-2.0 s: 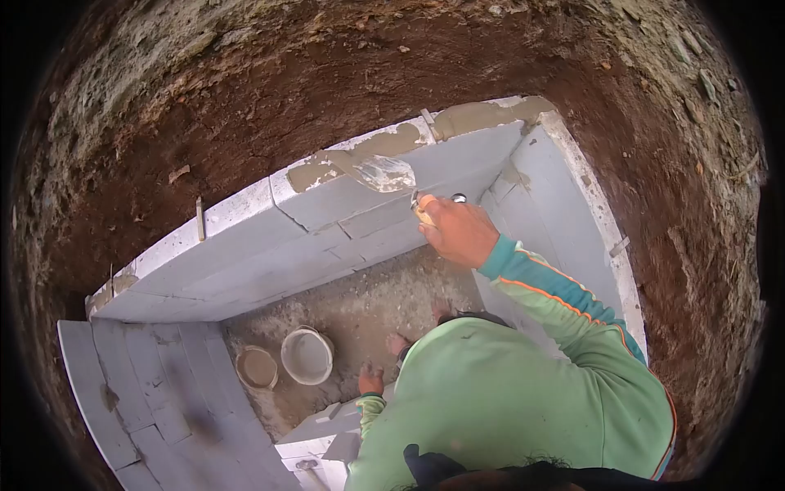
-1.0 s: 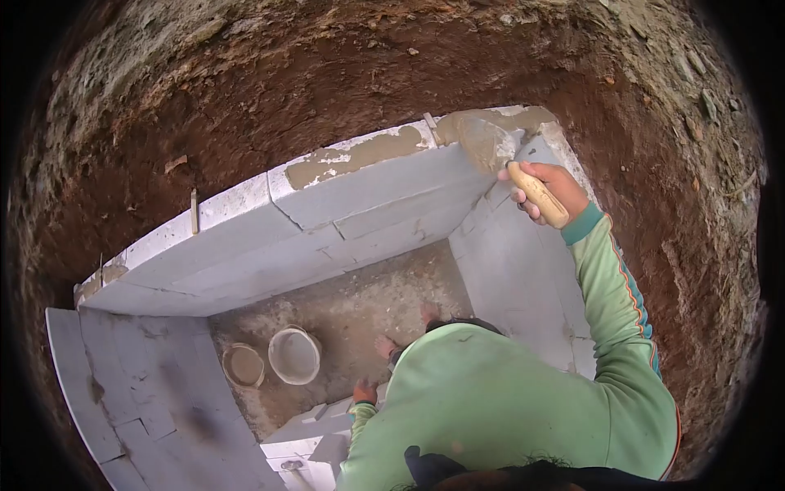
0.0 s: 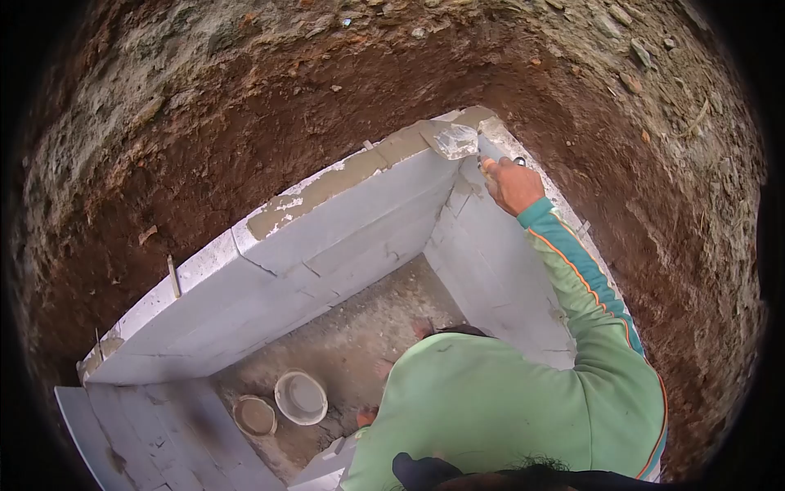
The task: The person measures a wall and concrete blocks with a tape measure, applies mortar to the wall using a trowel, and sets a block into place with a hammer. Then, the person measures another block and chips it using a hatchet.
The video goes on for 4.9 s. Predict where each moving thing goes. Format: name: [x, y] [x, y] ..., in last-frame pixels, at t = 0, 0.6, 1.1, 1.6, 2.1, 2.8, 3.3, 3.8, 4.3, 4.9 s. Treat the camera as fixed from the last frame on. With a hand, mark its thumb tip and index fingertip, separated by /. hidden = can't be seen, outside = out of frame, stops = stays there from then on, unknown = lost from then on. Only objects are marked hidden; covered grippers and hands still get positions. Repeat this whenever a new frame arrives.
steel trowel with wooden handle: [464, 145] [475, 140] [375, 190] [294, 254] [263, 253] [253, 289] [414, 318] [419, 326] [380, 388] [340, 483]
left hand: [379, 403]/[370, 403] [379, 403]/[372, 399] [380, 411]/[374, 413] [379, 407]/[370, 408] [377, 396]/[364, 396] [425, 432]/[412, 437] [379, 441]/[369, 435] [425, 445]/[411, 442] [465, 487]/[455, 490] outside
right hand: [493, 183]/[490, 165] [488, 184]/[495, 172] [404, 244]/[399, 226] [342, 284]/[327, 261] [287, 276]/[285, 283] [270, 316]/[274, 296] [436, 331]/[440, 317] [445, 342]/[444, 335] [414, 398]/[410, 392] [370, 471]/[347, 468]

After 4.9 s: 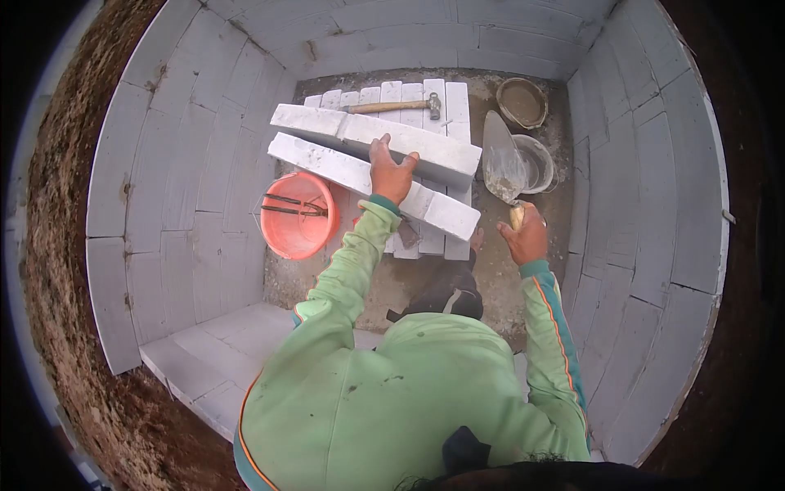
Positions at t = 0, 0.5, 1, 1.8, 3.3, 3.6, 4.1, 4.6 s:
steel trowel with wooden handle: [505, 179] [447, 133] [448, 108] [441, 114] [680, 325] [634, 375] [566, 410] [522, 395]
white notched concrete block: [375, 137] [371, 142] [377, 149] [375, 151] [595, 130] [681, 148] [717, 412] [689, 425]
left hand: [412, 155]/[385, 136] [403, 129]/[386, 136] [337, 130]/[346, 142] [431, 112]/[427, 127] [609, 122]/[610, 109] [713, 220]/[715, 223] unknown
right hand: [500, 226]/[520, 206] [466, 169]/[474, 144] [478, 151]/[482, 129] [474, 161]/[476, 143] [650, 320]/[669, 294] [619, 354]/[636, 342] [558, 400]/[561, 400] [517, 381]/[516, 386]

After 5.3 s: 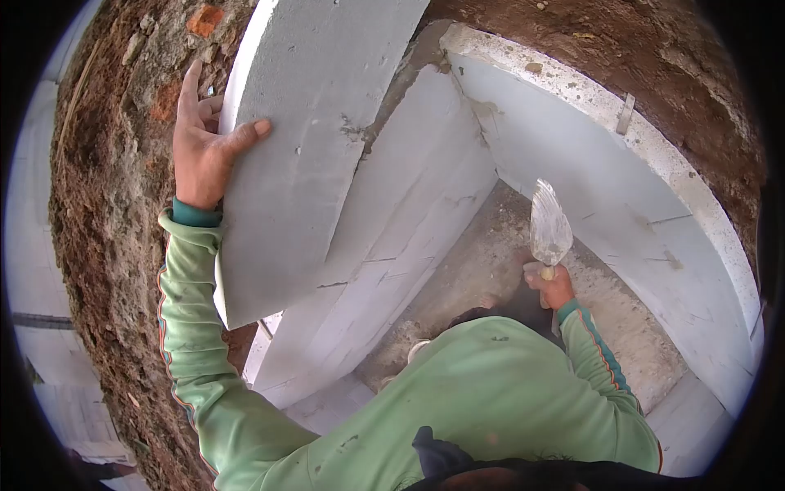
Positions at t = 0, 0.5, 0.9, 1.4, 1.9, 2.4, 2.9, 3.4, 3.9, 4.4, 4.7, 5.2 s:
steel trowel with wooden handle: [549, 241] [449, 254] [411, 266] [280, 270] [245, 325] [377, 377] [274, 102] [272, 77] [273, 36] outside outside outside
white notched concrete block: [307, 141] [239, 242] [288, 274] [239, 354] [332, 340] [350, 291] [320, 169] [320, 148] [323, 140] [329, 137] [330, 130] [339, 109]
left hand: [271, 122]/[201, 68] [236, 328]/[171, 306] [276, 366]/[206, 362] [257, 405]/[251, 366] [321, 364]/[322, 332] [325, 338]/[328, 299] [297, 225]/[329, 176] [278, 275]/[254, 278] [283, 239]/[255, 253] [254, 241]/[244, 245] [252, 249]/[246, 245] [247, 247]/[248, 238]
right hand: [529, 278]/[530, 264] [417, 303]/[419, 298] [383, 327]/[378, 310] [341, 337]/[325, 311] [311, 314]/[288, 290] [428, 303]/[424, 306] [360, 41]/[296, 35] [343, 30]/[298, 28] outside [385, 11]/outside [411, 8]/[431, 2] [455, 15]/[474, 20]

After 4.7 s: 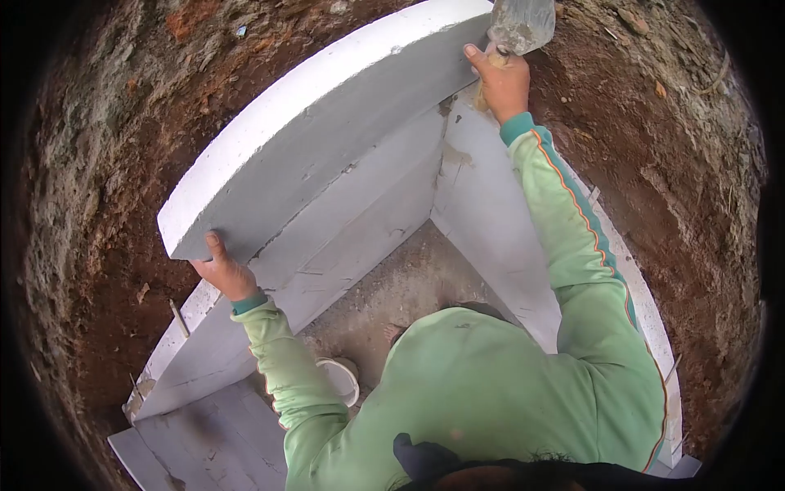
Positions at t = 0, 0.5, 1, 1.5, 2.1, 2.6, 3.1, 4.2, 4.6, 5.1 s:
steel trowel with wooden handle: [518, 29] [549, 65] [551, 159] [610, 227] [610, 235] hidden hidden [616, 244] stops
white notched concrete block: [321, 129] [341, 112] [331, 119] [321, 133] [293, 145] [293, 145] [293, 145] [293, 145] [308, 139] [320, 139]
left hand: [209, 234]/[195, 226] [205, 231]/[201, 219] [208, 228]/[197, 228] [220, 230]/[180, 237] [341, 319]/[306, 300] [380, 370]/[373, 368] [372, 417]/[370, 422] [291, 372]/[265, 368] [216, 232]/[167, 196] [223, 236]/[177, 182]
right hand: [466, 53]/[481, 56] [507, 82]/[515, 92] [565, 207]/[575, 192] [643, 263]/[648, 242] [631, 254]/[643, 232] [405, 277]/[395, 259] [403, 304]/[398, 300] [406, 253]/[408, 231] [396, 71]/[388, 8] [422, 73]/[396, 7]

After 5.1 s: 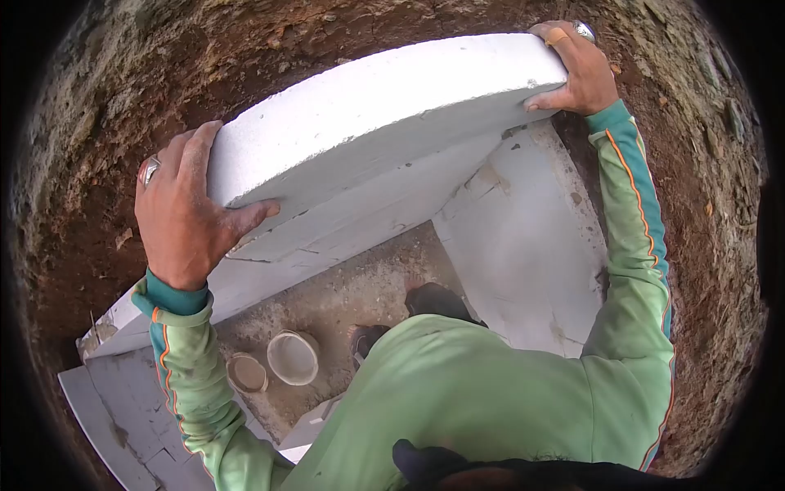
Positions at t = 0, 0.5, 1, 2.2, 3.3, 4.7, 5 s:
steel trowel with wooden handle: [618, 315] [618, 315] [618, 315] [605, 223] [599, 144] [608, 140] [611, 136]
white notched concrete block: [386, 123] [289, 145] [223, 197] [265, 189] [274, 181] [271, 179] [272, 187]
left hand: [250, 210]/[208, 126] [130, 332]/[61, 274] [128, 329]/[85, 284] [131, 329]/[88, 267] stops
right hand: [528, 103]/[535, 27] [382, 203]/[428, 75] [271, 230]/[278, 122] [592, 290]/[596, 265] [598, 198]/[607, 179] [602, 180]/[610, 174] [602, 162]/[611, 156]

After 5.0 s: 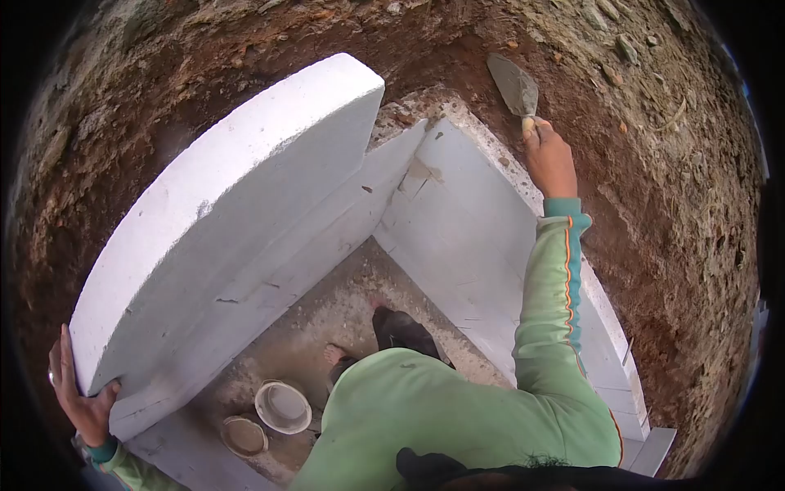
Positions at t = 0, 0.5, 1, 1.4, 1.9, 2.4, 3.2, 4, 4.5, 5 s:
steel trowel with wooden handle: [520, 97] [505, 90] [490, 86] [479, 96] [448, 110] [431, 135] [519, 133] [480, 97] [523, 77] [460, 12]
right hand: [517, 118]/[524, 113] [521, 130]/[526, 125] [499, 108]/[509, 107] [499, 124]/[501, 113] [489, 138]/[488, 124] [485, 158]/[481, 140] [521, 182]/[522, 174] [486, 121]/[488, 129] [573, 106]/[574, 89] [512, 21]/[525, 6]

